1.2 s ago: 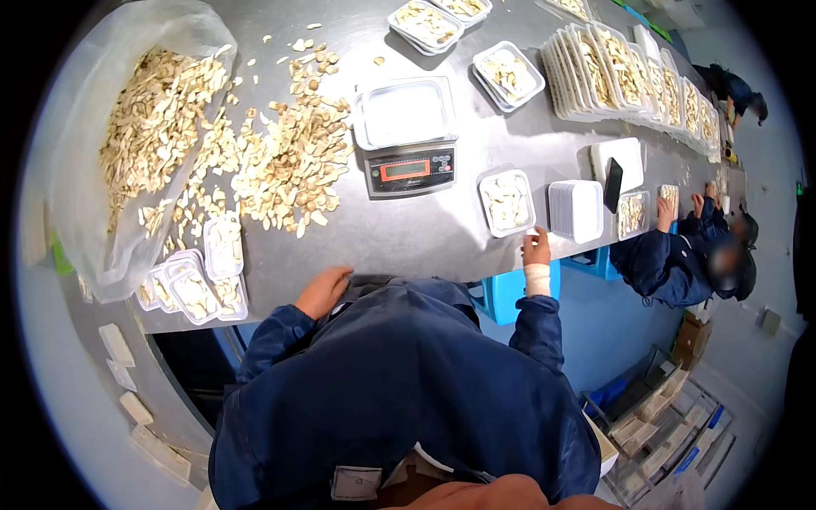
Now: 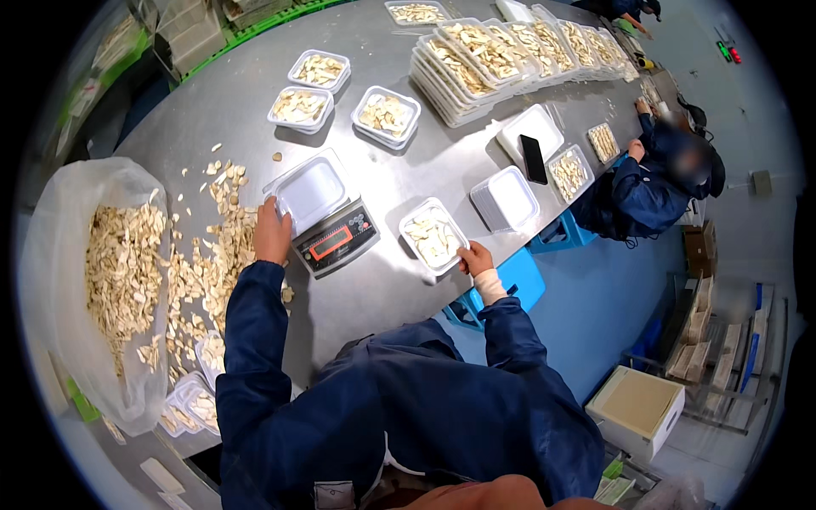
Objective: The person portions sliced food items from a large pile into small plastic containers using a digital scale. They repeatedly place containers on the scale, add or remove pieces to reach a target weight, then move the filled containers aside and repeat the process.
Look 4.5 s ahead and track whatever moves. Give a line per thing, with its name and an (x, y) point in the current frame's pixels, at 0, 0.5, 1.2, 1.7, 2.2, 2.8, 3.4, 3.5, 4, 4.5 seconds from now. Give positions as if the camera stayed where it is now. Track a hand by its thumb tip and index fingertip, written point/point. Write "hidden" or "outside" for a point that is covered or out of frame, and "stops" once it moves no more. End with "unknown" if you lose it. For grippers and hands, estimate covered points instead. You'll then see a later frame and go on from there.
white plastic tray: (307, 194) (310, 194) (255, 179) (226, 205) (237, 208) (230, 210) (303, 198) stops
white plastic tray: (433, 237) (424, 237) (436, 228) (429, 183) (333, 149) (317, 156) (382, 139) (398, 152) (471, 229) (434, 282)
portion of pale food slices: (432, 237) (423, 236) (437, 228) (427, 186) (328, 154) (304, 205) hidden hidden hidden hidden
left hand: (288, 216)/(274, 198) (283, 207)/(265, 182) (248, 208)/(248, 199) (247, 228)/(253, 225) (260, 225)/(267, 215) (248, 226)/(252, 220) (275, 214)/(265, 203) (279, 209)/(268, 198) (267, 217)/(255, 210) (250, 266)/(241, 260)
right hand: (461, 249)/(457, 247) (449, 250)/(448, 253) (461, 243)/(457, 244) (456, 203)/(450, 205) (363, 162)/(357, 151) (348, 169)/(342, 151) (402, 166)/(396, 162) (418, 179)/(413, 175) (496, 243)/(493, 242) (463, 277)/(463, 267)

